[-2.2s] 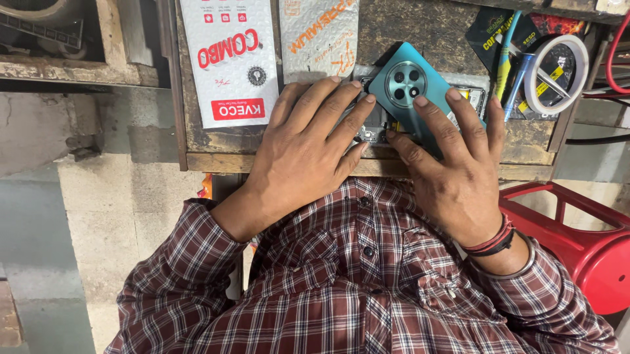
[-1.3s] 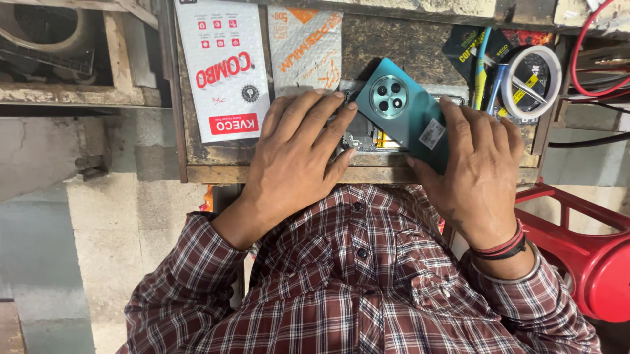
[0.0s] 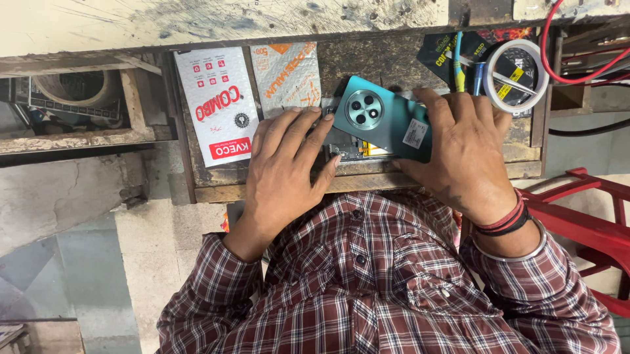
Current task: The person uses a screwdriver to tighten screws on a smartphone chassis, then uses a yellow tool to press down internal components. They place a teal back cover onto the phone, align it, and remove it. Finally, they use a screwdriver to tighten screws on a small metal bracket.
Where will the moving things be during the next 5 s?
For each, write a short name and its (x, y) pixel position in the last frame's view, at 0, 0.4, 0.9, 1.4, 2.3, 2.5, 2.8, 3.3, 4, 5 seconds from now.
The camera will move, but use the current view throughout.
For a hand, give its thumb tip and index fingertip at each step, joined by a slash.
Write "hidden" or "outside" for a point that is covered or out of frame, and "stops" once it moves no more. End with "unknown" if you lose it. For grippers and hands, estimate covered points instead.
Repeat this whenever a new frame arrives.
teal phone back cover: (386, 120) (395, 120) (378, 106) (373, 97) (368, 96) (371, 100) (385, 95) (386, 93) (355, 89) (391, 90)
left hand: (336, 159)/(326, 117) (338, 157)/(326, 113) (336, 151)/(321, 107) (334, 112)/(332, 88) (343, 107)/(350, 94) (347, 108)/(354, 98) (351, 105)/(357, 96) (350, 104)/(358, 92) (331, 96)/(334, 83) (342, 101)/(344, 81)
right hand: (398, 164)/(418, 92) (424, 147)/(418, 128) (424, 112)/(415, 109) (414, 101)/(407, 88) (307, 25)/outside (304, 38)/outside (318, 10)/outside (304, 21)/outside (284, 5)/outside (451, 131)/(453, 126)

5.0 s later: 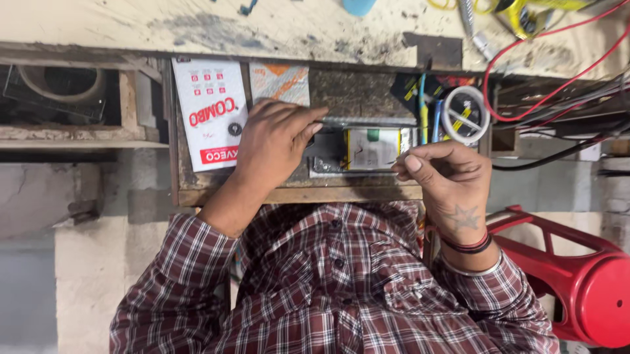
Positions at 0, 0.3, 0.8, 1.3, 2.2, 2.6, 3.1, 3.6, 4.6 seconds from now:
teal phone back cover: (362, 123) (363, 128) (369, 134) (373, 139) (375, 135) (379, 134) stops
small metal bracket: (394, 161) (368, 174) (364, 185) (379, 191) (369, 160) (363, 158) (360, 162) (358, 165) (351, 168)
left hand: (319, 129)/(321, 111) (320, 132)/(322, 113) (322, 142)/(320, 119) (321, 145)/(322, 123) (329, 144)/(327, 121) (333, 139)/(333, 116) stops
right hand: (411, 161)/(413, 156) (384, 178)/(391, 175) (384, 188)/(392, 181) (393, 197)/(399, 197) (384, 161)/(384, 154) (376, 161)/(376, 153) (371, 160)/(377, 146) (370, 159)/(368, 153) (358, 161)/(356, 151)

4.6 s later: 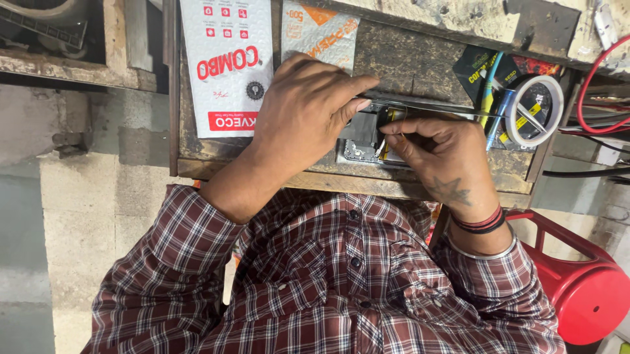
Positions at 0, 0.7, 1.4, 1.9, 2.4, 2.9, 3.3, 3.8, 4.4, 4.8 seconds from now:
teal phone back cover: (425, 106) (422, 108) (420, 107) (420, 106) (420, 108) (421, 108) (421, 110) (417, 110) stops
left hand: (367, 107)/(373, 80) (364, 106)/(370, 80) (366, 106)/(371, 79) (365, 105)/(370, 77) (363, 107)/(371, 78) (364, 106)/(370, 79) (366, 109)/(372, 80) (363, 106)/(367, 81) (359, 108)/(364, 84) (351, 108)/(355, 85)
right hand: (390, 137)/(388, 126) (392, 143)/(390, 134) (389, 138)/(387, 130) (388, 137)/(388, 129) (388, 138)/(387, 129) (389, 140)/(388, 126) (410, 145)/(414, 126) (378, 177)/(379, 145) (377, 181)/(379, 154) (472, 161)/(480, 154)

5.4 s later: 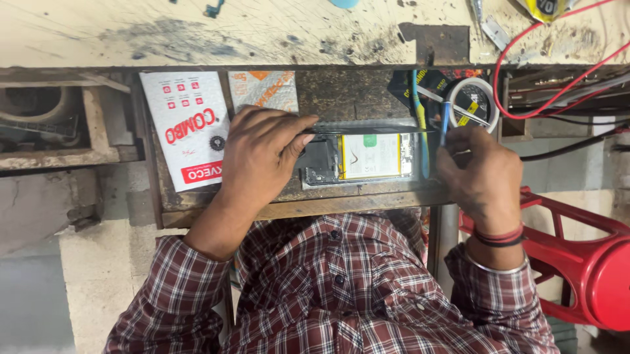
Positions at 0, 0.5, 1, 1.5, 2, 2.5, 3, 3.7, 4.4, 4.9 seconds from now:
teal phone back cover: (370, 130) (369, 125) (371, 122) (372, 121) (376, 130) (361, 131) (362, 126) (361, 126) (356, 132) (359, 124)
blue screwdriver: (445, 123) (521, 137) (333, 3) outside (414, 90) (392, 120) (386, 127) (382, 142) (390, 137) (391, 140)
left hand: (313, 137)/(311, 119) (318, 134)/(317, 117) (325, 133)/(326, 115) (327, 136)/(329, 116) (335, 148)/(334, 119) (325, 142)/(325, 113) (334, 140)/(330, 127) (333, 144)/(331, 132) (336, 149)/(332, 128) (338, 146)/(334, 133)
right hand: (443, 151)/(455, 142) (502, 133)/(507, 124) (335, 11)/outside (321, 1)/outside (405, 92)/(408, 76) (393, 121)/(399, 110) (390, 127)/(396, 118) (391, 145)/(397, 139) (397, 140)/(403, 136) (398, 144)/(404, 138)

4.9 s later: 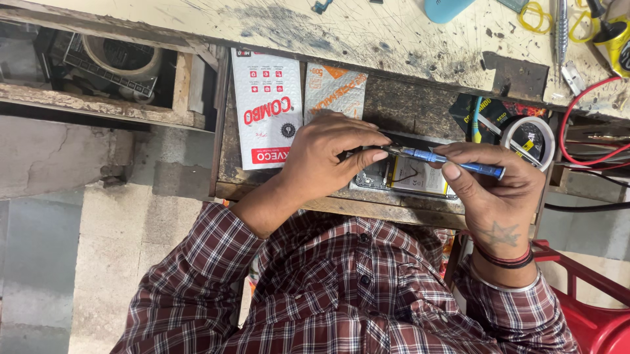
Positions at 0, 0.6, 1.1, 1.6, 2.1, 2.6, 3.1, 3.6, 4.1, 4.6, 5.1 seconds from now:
teal phone back cover: (411, 143) (411, 142) (413, 142) (422, 151) (426, 155) (430, 155) (431, 156) (430, 155) (429, 154) (426, 151) (429, 148)
blue screwdriver: (449, 162) (450, 163) (450, 164) (487, 199) (443, 206) (446, 188) (443, 184) (439, 183) (424, 177) (424, 175) (418, 175)
right hand: (446, 168)/(453, 164) (449, 168)/(457, 167) (447, 168)/(458, 166) (477, 199)/(487, 198) (436, 207)/(473, 192) (438, 187)/(473, 180) (434, 182)/(468, 169) (432, 184)/(461, 170) (426, 177)/(444, 162) (418, 175)/(440, 152) (412, 175)/(429, 153)

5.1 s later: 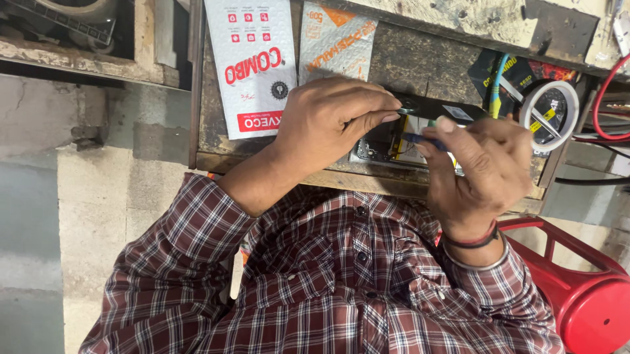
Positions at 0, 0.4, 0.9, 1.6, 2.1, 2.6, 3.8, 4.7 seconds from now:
blue screwdriver: (425, 141) (421, 139) (420, 137) (532, 128) outside outside (478, 120) (512, 140)
left hand: (395, 118)/(393, 106) (396, 116)/(392, 104) (395, 116)/(394, 103) (396, 116)/(393, 107) (401, 116)/(398, 107) (403, 117)/(407, 104) (396, 115)/(398, 103) (396, 115)/(397, 101)
right hand: (418, 141)/(441, 116) (411, 134)/(436, 115) (411, 138)/(436, 117) (533, 125)/(591, 119) outside outside (484, 123)/(506, 120) (520, 144)/(559, 138)

